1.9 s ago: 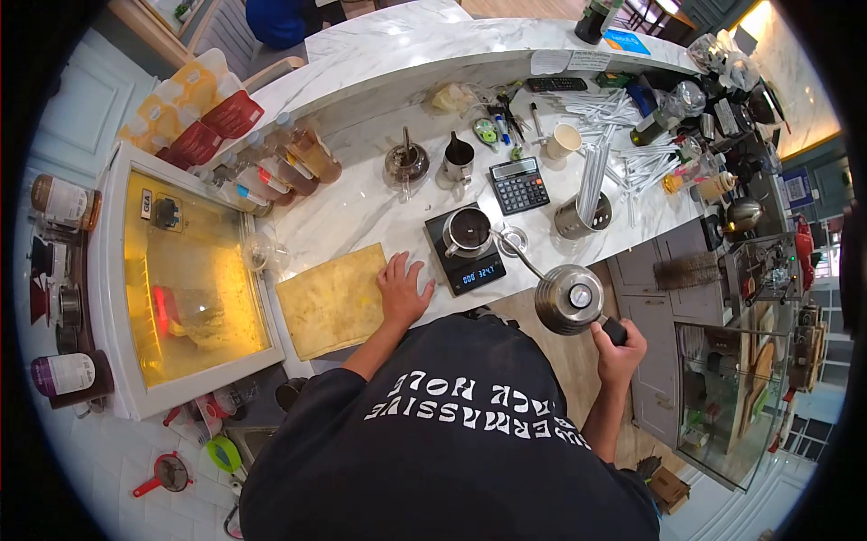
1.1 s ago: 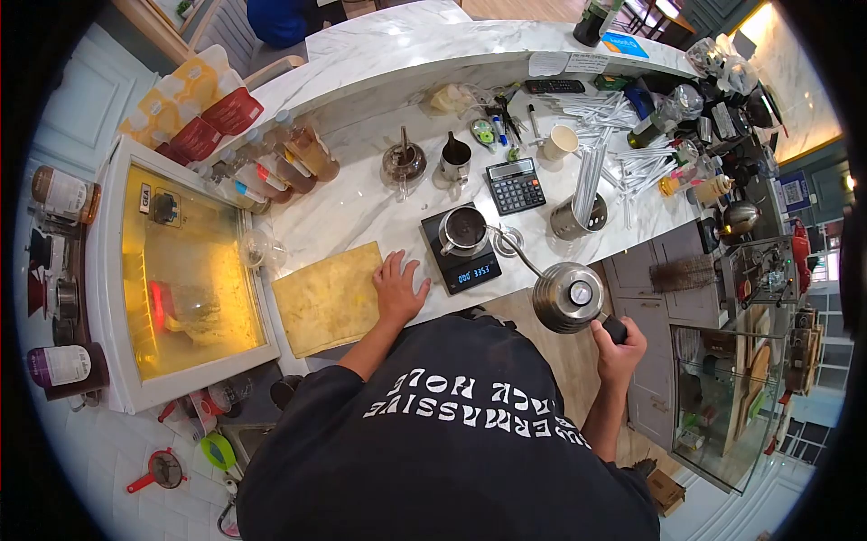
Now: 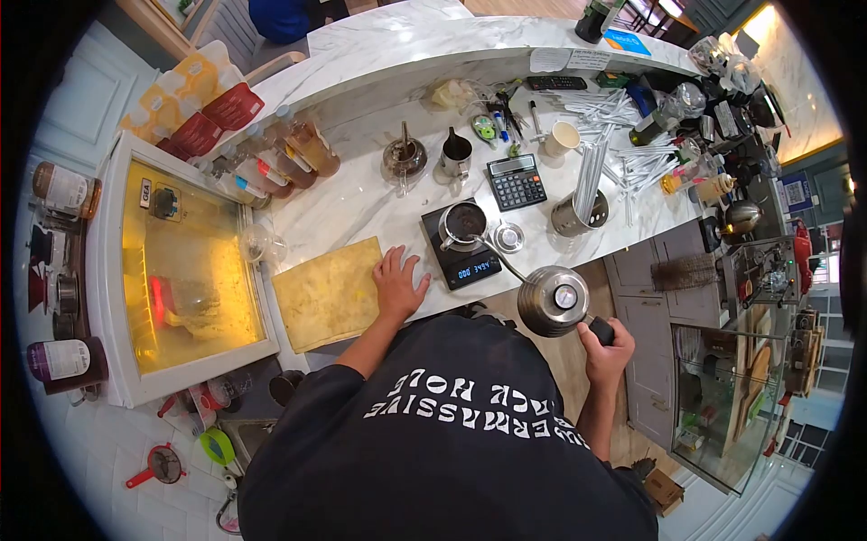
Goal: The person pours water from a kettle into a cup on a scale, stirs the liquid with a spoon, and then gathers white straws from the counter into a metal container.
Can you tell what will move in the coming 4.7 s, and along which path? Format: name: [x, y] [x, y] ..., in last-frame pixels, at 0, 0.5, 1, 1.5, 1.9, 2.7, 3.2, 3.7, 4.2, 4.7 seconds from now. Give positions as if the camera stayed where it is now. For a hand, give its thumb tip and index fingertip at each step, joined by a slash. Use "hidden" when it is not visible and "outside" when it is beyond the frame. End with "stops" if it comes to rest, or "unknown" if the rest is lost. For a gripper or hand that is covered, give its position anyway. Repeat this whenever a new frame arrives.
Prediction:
steel gooseneck kettle: [553, 300] [560, 297] [558, 291] [550, 296] [559, 293] [555, 295] [546, 287] [559, 292] [585, 331] [535, 370]
right hand: [581, 322]/[598, 338] [586, 316]/[602, 333] [587, 313]/[603, 330] [578, 314]/[594, 329] [586, 311]/[602, 329] [583, 313]/[599, 330] [580, 307]/[593, 320] [594, 309]/[605, 319] [617, 343]/[628, 351] [568, 373]/[584, 376]

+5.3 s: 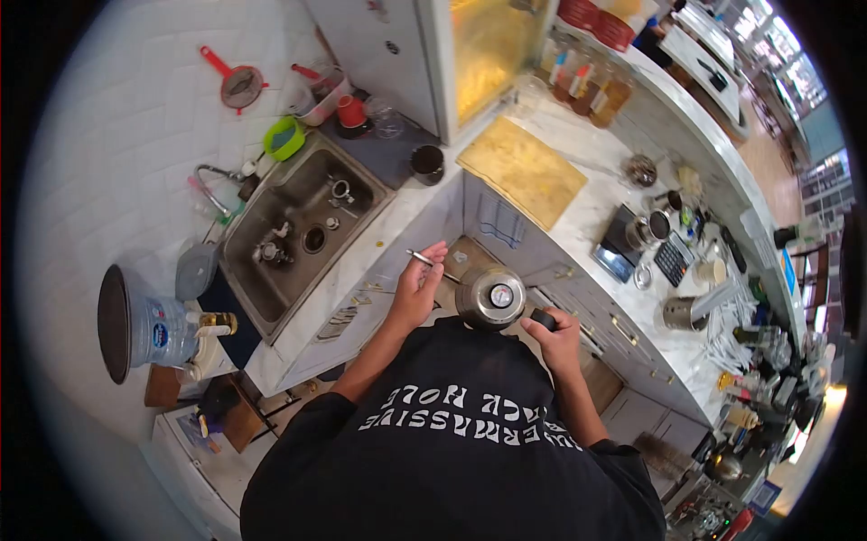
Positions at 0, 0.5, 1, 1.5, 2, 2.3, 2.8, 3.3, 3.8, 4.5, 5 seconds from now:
steel gooseneck kettle: [490, 298] [410, 264] [445, 240] [524, 208] [551, 173] stops
left hand: [439, 263]/[438, 241] [360, 241]/[355, 220] [383, 230]/[384, 215] [435, 192]/[438, 181] [474, 162]/[474, 155] [478, 174]/[476, 167] [477, 164]/[475, 160] [491, 185]/[491, 179] [508, 204]/[511, 197] [603, 253]/[606, 247] [619, 246]/[618, 241]
right hand: [522, 318]/[539, 332] [439, 272]/[455, 282] [478, 256]/[489, 266] [555, 223]/[560, 236] [581, 179]/[588, 196] [577, 175]/[581, 190] [573, 179]/[579, 198] [575, 178]/[575, 187] [574, 248]/[590, 248] [618, 300]/[623, 297] [660, 289]/[661, 285]

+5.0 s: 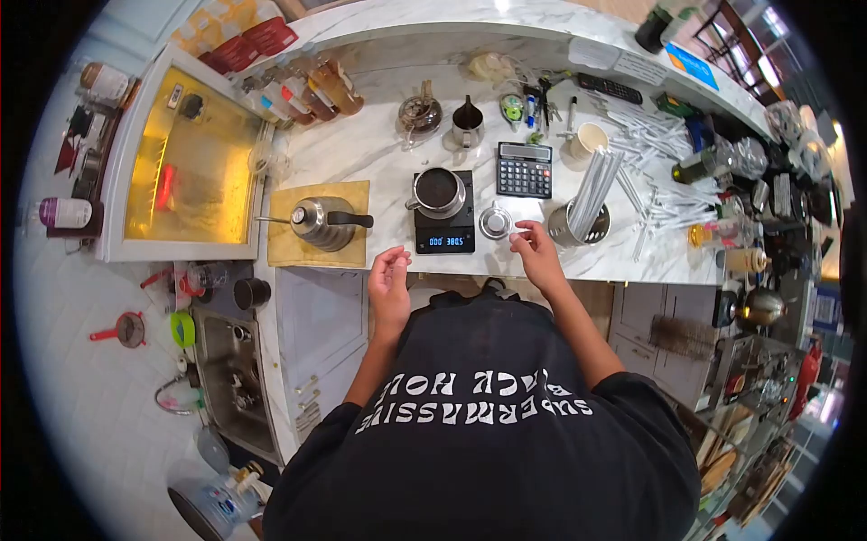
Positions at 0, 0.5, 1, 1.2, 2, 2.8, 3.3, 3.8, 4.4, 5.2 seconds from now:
long metal spoon: [467, 104] [467, 104] [466, 108] [466, 111] [480, 144] [444, 185] [445, 186] [441, 182] [425, 183] [427, 187]
left hand: [402, 255]/[403, 245] [369, 232]/[371, 221] [379, 205]/[380, 195] [380, 201]/[382, 191] [400, 193]/[402, 183] [409, 203]/[410, 201] stops
right hand: [511, 233]/[515, 223] [482, 117]/[497, 110] [464, 103]/[469, 98] [467, 106]/[471, 102] [521, 143]/[517, 147] [465, 192]/[463, 190] [462, 202]/[463, 200] [458, 193]/[457, 186] [436, 195]/[430, 181] [439, 203]/[433, 189]

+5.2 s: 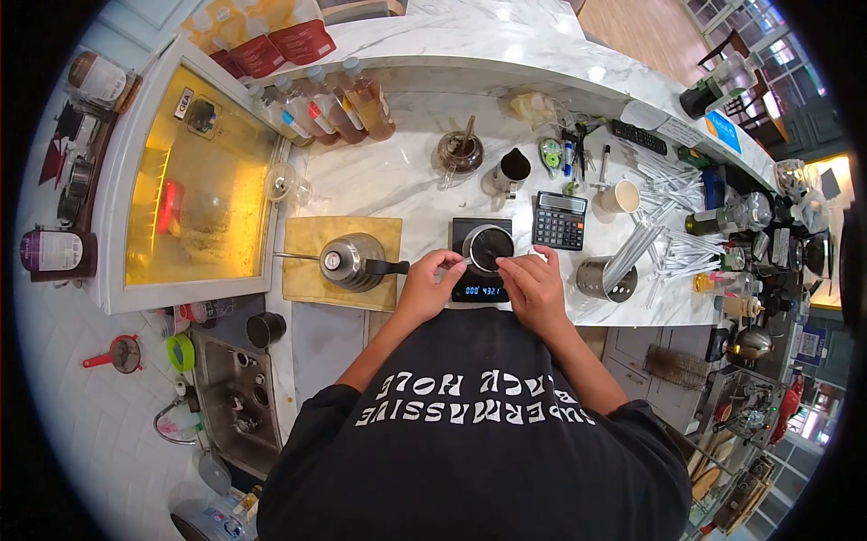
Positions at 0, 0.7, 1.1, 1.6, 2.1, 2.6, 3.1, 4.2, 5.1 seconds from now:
right hand: [502, 272]/[500, 260] [502, 275]/[500, 264] [505, 278]/[503, 266] [510, 278]/[507, 267] [516, 267]/[508, 258] [523, 267]/[512, 262] stops

